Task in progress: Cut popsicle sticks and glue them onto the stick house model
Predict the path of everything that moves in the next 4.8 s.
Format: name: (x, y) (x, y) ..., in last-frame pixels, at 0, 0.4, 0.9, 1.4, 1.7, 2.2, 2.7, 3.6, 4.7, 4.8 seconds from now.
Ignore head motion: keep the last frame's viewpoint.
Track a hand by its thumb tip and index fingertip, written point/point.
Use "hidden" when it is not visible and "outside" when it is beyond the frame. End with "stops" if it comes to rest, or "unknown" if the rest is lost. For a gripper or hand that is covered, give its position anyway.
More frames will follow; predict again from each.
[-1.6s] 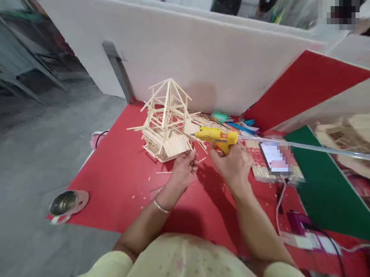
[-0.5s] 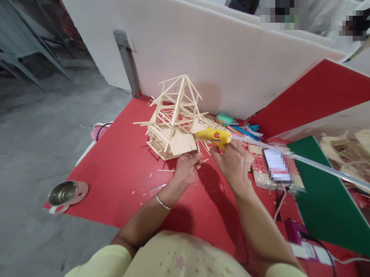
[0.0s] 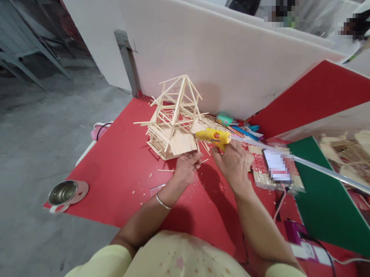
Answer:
yellow hot glue gun: (216, 137) (216, 137) (217, 138) (218, 143) (220, 146) (223, 153) (244, 166) (229, 174) (220, 135) (220, 135)
left hand: (203, 153)/(199, 154) (203, 154)/(200, 155) (202, 154)/(199, 155) (204, 159)/(197, 156) (204, 160)/(198, 156) (204, 161)/(199, 157) (205, 161)/(199, 156) (203, 150)/(197, 150) stops
right hand: (218, 146)/(223, 144) (218, 146)/(223, 145) (218, 148)/(223, 146) (220, 151)/(225, 151) (221, 156)/(225, 155) (224, 161)/(228, 163) (230, 172)/(243, 176) (226, 180)/(228, 183) (219, 145)/(229, 142) (219, 146)/(228, 142)

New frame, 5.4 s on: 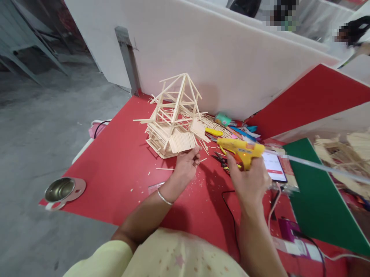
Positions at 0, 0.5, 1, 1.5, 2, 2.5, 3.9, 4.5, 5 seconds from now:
yellow hot glue gun: (243, 150) (232, 188) stops
left hand: (201, 147)/(197, 148) (201, 148)/(198, 147) (194, 146)/(194, 146) (195, 147)/(194, 147) (195, 151)/(192, 153) stops
right hand: (229, 156)/(244, 158) (231, 194)/(230, 196) (211, 156)/(207, 156) (199, 147)/(195, 149) (200, 147)/(196, 151) (200, 149)/(196, 151) (198, 154)/(197, 145) stops

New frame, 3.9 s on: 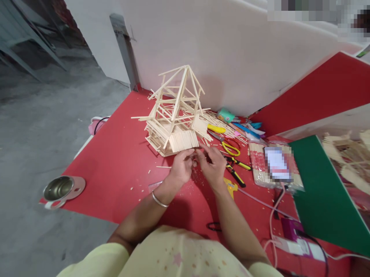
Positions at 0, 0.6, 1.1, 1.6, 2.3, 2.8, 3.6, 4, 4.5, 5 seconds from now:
left hand: (193, 151)/(193, 149) (193, 151)/(193, 150) (193, 151)/(193, 149) (193, 151)/(193, 148) (195, 154)/(195, 149) (168, 171)/(169, 169) (213, 199)/(213, 201) (201, 173)/(201, 175) (211, 163)/(212, 165) (213, 171)/(205, 170)
right hand: (199, 153)/(199, 144) (201, 154)/(198, 145) (200, 153)/(199, 143) (197, 151)/(198, 139) (198, 153)/(201, 140) (220, 187)/(216, 181) (206, 186)/(198, 185) (214, 157)/(212, 158) (232, 176)/(228, 174) (211, 180)/(205, 181)

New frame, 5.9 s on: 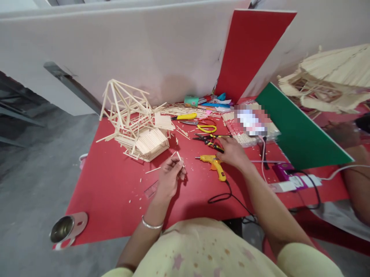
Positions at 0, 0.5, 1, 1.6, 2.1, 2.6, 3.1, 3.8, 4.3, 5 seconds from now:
short wooden stick piece: (179, 157) (148, 158) (139, 152) (141, 153) (165, 158) (195, 181) (190, 172) (183, 150) (181, 151) (172, 153)
left hand: (184, 162)/(180, 162) (150, 162)/(152, 163) (143, 156)/(144, 160) (143, 155)/(145, 158) (167, 165)/(166, 167) (198, 184)/(199, 190) (190, 176)/(189, 180) (180, 151)/(180, 153) (178, 151)/(178, 153) (176, 161)/(177, 164)
right hand: (218, 153)/(218, 139) (215, 150)/(215, 135) (216, 148)/(215, 136) (217, 149)/(215, 136) (218, 150)/(215, 136) (192, 176)/(173, 181) (214, 129)/(214, 117) (197, 129)/(197, 130) (179, 142)/(178, 142) (178, 142)/(180, 141)

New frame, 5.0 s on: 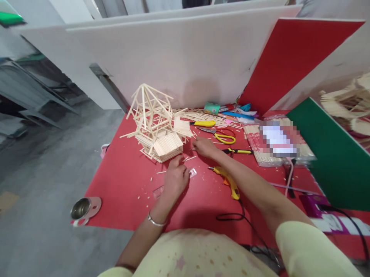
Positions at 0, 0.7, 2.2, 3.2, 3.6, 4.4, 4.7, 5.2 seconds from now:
short wooden stick piece: (186, 159) (173, 182) (151, 152) (189, 156) (197, 152) (196, 154) stops
left hand: (189, 168)/(189, 171) (174, 177)/(174, 175) (154, 156)/(155, 157) (191, 160)/(190, 164) (195, 155)/(193, 157) (199, 159)/(198, 160) stops
right hand: (193, 148)/(195, 148) (176, 176)/(176, 178) (162, 161)/(156, 156) (193, 141)/(197, 143) (196, 126)/(196, 126) (235, 123)/(234, 122) stops

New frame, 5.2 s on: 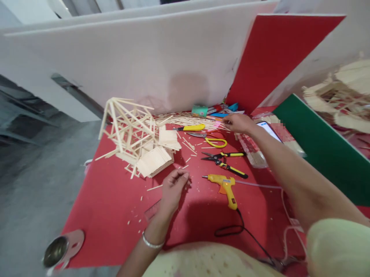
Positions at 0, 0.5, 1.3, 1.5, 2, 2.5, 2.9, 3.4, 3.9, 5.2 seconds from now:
short wooden stick piece: (184, 168) (182, 199) (183, 191) (186, 192) (182, 187) (177, 184) (189, 162) (189, 151) (189, 150) hidden
yellow utility knife: (193, 128) (193, 128) (193, 128) (193, 128) (193, 128) (193, 128) (193, 128) (193, 128) (191, 133) (189, 138)
left hand: (188, 173)/(188, 175) (180, 199)/(181, 198) (187, 196)/(187, 194) (188, 196)/(188, 194) (185, 194)/(183, 194) (182, 187)/(180, 186) (192, 159)/(188, 163) (193, 151)/(190, 154) (193, 151)/(189, 153) (188, 158)/(186, 158)
right hand: (226, 125)/(224, 124) (185, 192)/(177, 197) (181, 192)/(182, 192) (185, 186)/(181, 184) (188, 188)/(186, 189) (183, 159)/(190, 164) (205, 140)/(206, 141) (207, 123)/(204, 122) (205, 130)/(199, 132) (187, 130)/(189, 132)

